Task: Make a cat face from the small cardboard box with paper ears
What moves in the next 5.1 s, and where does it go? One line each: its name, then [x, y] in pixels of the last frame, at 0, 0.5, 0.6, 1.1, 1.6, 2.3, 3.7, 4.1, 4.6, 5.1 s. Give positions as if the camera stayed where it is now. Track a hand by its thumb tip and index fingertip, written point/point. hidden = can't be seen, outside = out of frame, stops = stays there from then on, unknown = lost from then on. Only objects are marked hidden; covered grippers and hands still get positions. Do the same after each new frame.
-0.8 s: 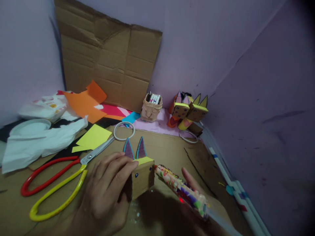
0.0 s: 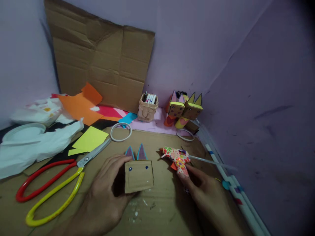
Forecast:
small cardboard box with paper cat ears: [139, 176] [141, 179] [141, 179] [142, 179] [143, 181] [143, 181] [146, 186] [143, 192] [142, 195] [142, 196]
left hand: [133, 182]/[131, 160] [131, 185]/[133, 163] [129, 186]/[133, 163] [129, 186]/[134, 163] [131, 188]/[135, 164] [130, 189]/[135, 165] [152, 200]/[143, 159] [155, 206]/[147, 162] [155, 210]/[148, 164] [155, 212]/[147, 164]
right hand: [179, 170]/[180, 165] [163, 191]/[152, 190] [167, 190]/[153, 189] [163, 180]/[162, 189] [166, 188]/[152, 174] [166, 191]/[152, 174] [155, 199]/[156, 179] [158, 205]/[151, 183] [159, 207]/[151, 187] [159, 207]/[151, 189]

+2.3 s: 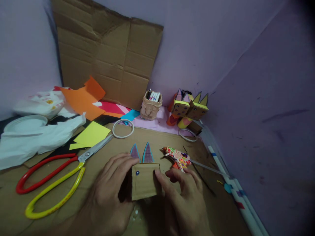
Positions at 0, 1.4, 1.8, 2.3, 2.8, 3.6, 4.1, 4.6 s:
small cardboard box with paper cat ears: [145, 180] [148, 185] [145, 191] [144, 194] [144, 195] [144, 196] [149, 194] [153, 193]
left hand: [131, 186]/[138, 163] [155, 199]/[146, 157] [158, 206]/[149, 160] [158, 210]/[151, 162] [158, 212]/[150, 163] [158, 215]/[150, 163] [157, 220]/[151, 166] [164, 215]/[151, 169]
right hand: [168, 191]/[154, 173] [156, 198]/[159, 179] [159, 204]/[154, 183] [160, 206]/[154, 186] [160, 207]/[153, 189] [160, 209]/[153, 189] [159, 206]/[160, 187] [171, 197]/[173, 188]

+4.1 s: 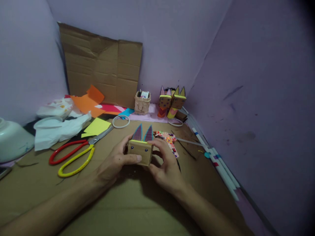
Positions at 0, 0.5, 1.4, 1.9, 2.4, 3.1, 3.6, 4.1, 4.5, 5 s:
small cardboard box with paper cat ears: [140, 151] [144, 152] stops
left hand: [144, 158]/[141, 136] [149, 159]/[142, 141] [151, 162]/[143, 142] stops
right hand: [150, 163]/[146, 144] [155, 152]/[157, 148] [153, 156]/[158, 152] stops

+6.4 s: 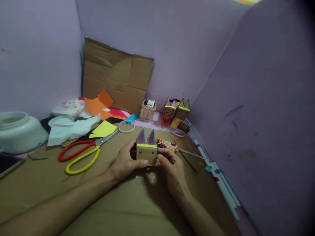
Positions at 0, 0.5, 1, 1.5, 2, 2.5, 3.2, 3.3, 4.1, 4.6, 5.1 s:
small cardboard box with paper cat ears: [147, 153] [148, 156] [149, 156] [147, 155] [148, 155] [147, 154] [141, 150] [142, 151] [146, 157] [147, 156] [148, 159]
left hand: [150, 162]/[146, 144] [151, 165]/[147, 144] [151, 166]/[147, 145] [152, 164]/[147, 145] [151, 164]/[146, 144] [151, 162]/[146, 145] [144, 156]/[144, 141] [145, 158]/[144, 141] [149, 167]/[144, 143] [150, 166]/[146, 145] [151, 169]/[147, 147]
right hand: [157, 155]/[157, 151] [157, 156]/[160, 155] [157, 157]/[160, 155] [156, 160]/[159, 154] [154, 158]/[160, 155] [159, 163]/[159, 155] [153, 160]/[156, 148] [156, 157]/[157, 150] [157, 158]/[154, 162] [171, 151]/[170, 164] [157, 159]/[157, 160]

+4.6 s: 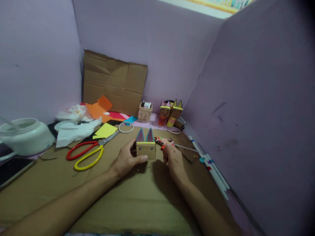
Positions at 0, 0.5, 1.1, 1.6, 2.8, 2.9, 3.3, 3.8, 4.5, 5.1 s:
left hand: [149, 158]/[145, 141] [150, 161]/[146, 143] [150, 162]/[147, 146] [150, 158]/[146, 143] [139, 162]/[145, 139] [139, 161]/[145, 139] [144, 156]/[143, 137] [142, 149]/[142, 142] stops
right hand: [166, 144]/[167, 156] [155, 151]/[155, 152] [150, 152]/[150, 153] [170, 143]/[168, 154] [152, 162]/[152, 141] [153, 162]/[152, 141] [157, 162]/[155, 141] [154, 159]/[152, 144] [161, 147]/[162, 151] [169, 144]/[167, 151]

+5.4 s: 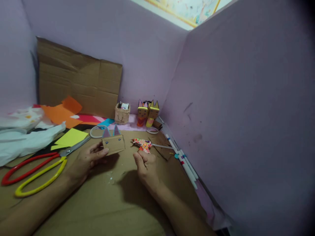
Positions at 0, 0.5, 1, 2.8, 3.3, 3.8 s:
right hand: [137, 153]/[144, 166] [134, 155]/[140, 167] [132, 158]/[134, 166] [132, 162]/[129, 159] [167, 151]/[163, 148] [191, 165]/[188, 167]

